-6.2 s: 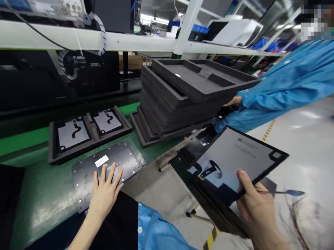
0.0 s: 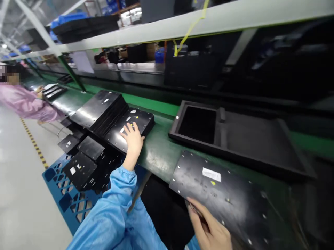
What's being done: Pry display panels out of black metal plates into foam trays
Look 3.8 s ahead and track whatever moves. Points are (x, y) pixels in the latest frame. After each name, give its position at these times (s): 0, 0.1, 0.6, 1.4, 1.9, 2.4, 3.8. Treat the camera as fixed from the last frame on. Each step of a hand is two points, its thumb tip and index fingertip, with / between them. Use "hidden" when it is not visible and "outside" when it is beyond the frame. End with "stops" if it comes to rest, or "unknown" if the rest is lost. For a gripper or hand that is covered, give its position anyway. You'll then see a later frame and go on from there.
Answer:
black metal plate with oval sticker: (130, 128) (131, 131) (168, 169) (237, 192) (226, 189) (225, 191) (242, 191)
small metal pry tool: (196, 212) (197, 219) outside outside outside outside (242, 245)
left hand: (143, 136)/(135, 123) (141, 140)/(136, 126) (142, 184)/(163, 174) (230, 191)/(233, 177) (245, 185)/(239, 169) (243, 186)/(236, 170) (234, 205)/(242, 195)
right hand: (191, 213)/(187, 202) (188, 213)/(183, 203) (260, 248)/(239, 233) outside outside/(227, 248) outside/(216, 235) outside

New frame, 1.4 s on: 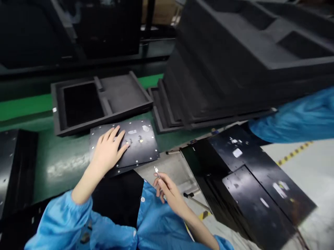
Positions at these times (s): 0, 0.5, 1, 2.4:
black metal plate with oval sticker: (125, 144) (122, 148) (122, 149) (115, 149)
small metal pry tool: (159, 177) (152, 173) (147, 176) (148, 165)
left hand: (127, 144)/(125, 133) (132, 132)/(127, 124) (132, 134)/(126, 125) (126, 156)/(128, 144)
right hand: (159, 179)/(154, 176) (151, 175)/(147, 173) (146, 177)/(142, 172) (154, 171)/(151, 169)

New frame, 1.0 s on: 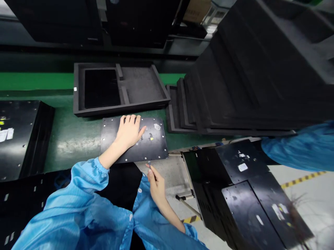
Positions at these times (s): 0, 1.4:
small metal pry tool: (151, 170) (154, 160)
left hand: (144, 127)/(139, 118) (139, 147)/(142, 135)
right hand: (150, 171)/(146, 166) (160, 166)/(156, 165)

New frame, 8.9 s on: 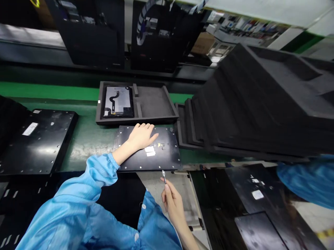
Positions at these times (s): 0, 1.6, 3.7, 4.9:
black metal plate with yellow stickers: (148, 148) (157, 140) (148, 152) (148, 152)
small metal pry tool: (164, 178) (167, 165) hidden (152, 109)
left hand: (158, 134)/(153, 127) (159, 148)/(164, 149) (151, 174)/(154, 153) (149, 168)/(151, 152)
right hand: (164, 186)/(160, 180) (165, 174)/(165, 166) unknown

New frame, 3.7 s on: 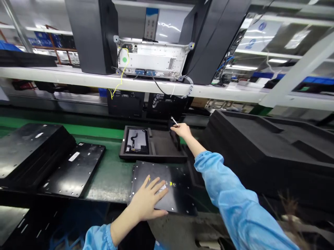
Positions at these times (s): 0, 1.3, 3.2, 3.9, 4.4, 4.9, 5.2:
black metal plate with white label: (74, 169) (74, 169) (172, 181) (166, 186) (165, 184) stops
small metal pry tool: hidden (164, 148) (213, 204) (201, 223) (192, 236) (191, 228) (189, 227)
left hand: (167, 215)/(169, 190) (164, 206)/(166, 187) (156, 196)/(168, 185) (173, 190)/(167, 170) (172, 177)/(167, 161) stops

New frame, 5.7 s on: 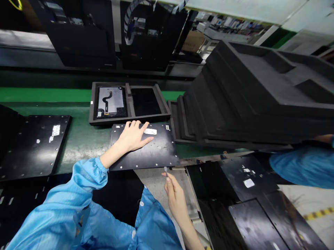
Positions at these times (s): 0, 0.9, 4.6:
small metal pry tool: (166, 174) (170, 171) (158, 86)
left hand: (152, 138)/(147, 123) (147, 162)/(157, 157) (150, 172)/(153, 152)
right hand: (168, 179)/(162, 176) (174, 177)/(168, 178) (149, 89)/(151, 93)

